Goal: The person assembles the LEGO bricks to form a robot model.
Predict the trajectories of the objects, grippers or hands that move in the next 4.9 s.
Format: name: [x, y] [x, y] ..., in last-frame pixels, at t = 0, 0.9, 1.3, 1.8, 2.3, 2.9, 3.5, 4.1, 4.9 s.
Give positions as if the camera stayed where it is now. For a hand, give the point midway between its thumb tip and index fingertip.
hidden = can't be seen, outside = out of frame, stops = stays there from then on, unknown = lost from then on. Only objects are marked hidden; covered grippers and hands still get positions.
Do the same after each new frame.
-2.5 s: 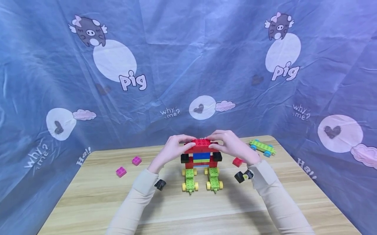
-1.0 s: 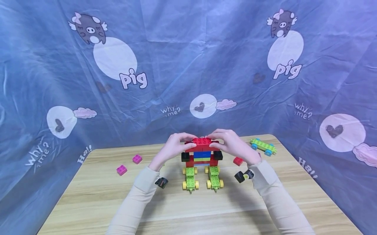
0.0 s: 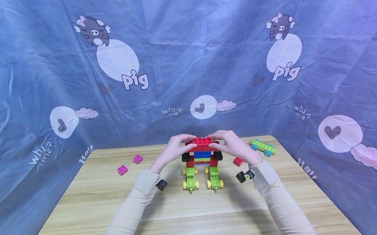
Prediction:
pink square brick: [138, 159] [138, 159] [138, 159] [138, 159] [138, 159] [139, 160] [141, 161] [145, 154] [157, 148]
left hand: [200, 142] [198, 140] [188, 142] [159, 145] [142, 155] [142, 163] [142, 163] [148, 155] [159, 149]

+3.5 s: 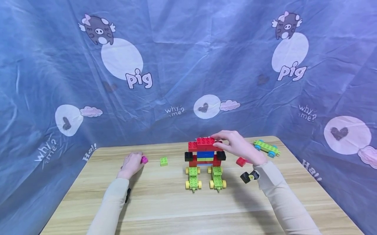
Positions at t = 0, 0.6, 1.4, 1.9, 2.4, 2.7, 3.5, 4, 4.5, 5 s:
pink square brick: [144, 160] [148, 153] [160, 147] [170, 144] [177, 143] [181, 142] [185, 142] stops
left hand: [145, 162] [151, 154] [162, 149] [172, 145] [180, 144] [184, 144] [189, 143] stops

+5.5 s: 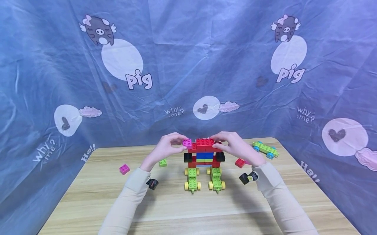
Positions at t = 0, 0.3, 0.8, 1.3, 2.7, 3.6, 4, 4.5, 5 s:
left hand: [190, 145] [191, 145] [191, 145] [191, 146] [160, 150] [131, 163] [127, 168] stops

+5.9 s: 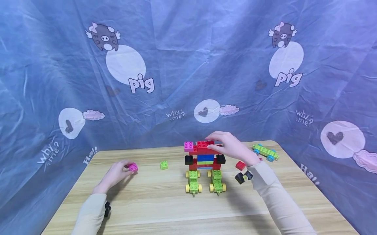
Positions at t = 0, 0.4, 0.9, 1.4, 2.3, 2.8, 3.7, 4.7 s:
pink square brick: [133, 167] [141, 162] [151, 157] [160, 151] [174, 143] [179, 141] [182, 142] [183, 142]
left hand: [135, 169] [143, 164] [153, 159] [162, 153] [176, 144] [181, 142] [185, 143] [186, 144]
right hand: [210, 145] [205, 145] [199, 147] [195, 147] stops

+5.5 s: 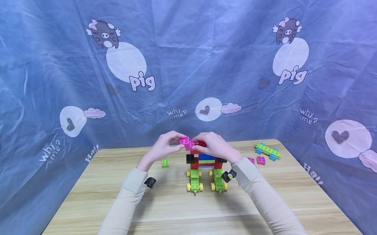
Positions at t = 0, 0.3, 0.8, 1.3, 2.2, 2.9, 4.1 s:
right hand: [196, 147] [196, 147] [196, 147] [196, 147] [196, 147] [213, 138] [264, 155]

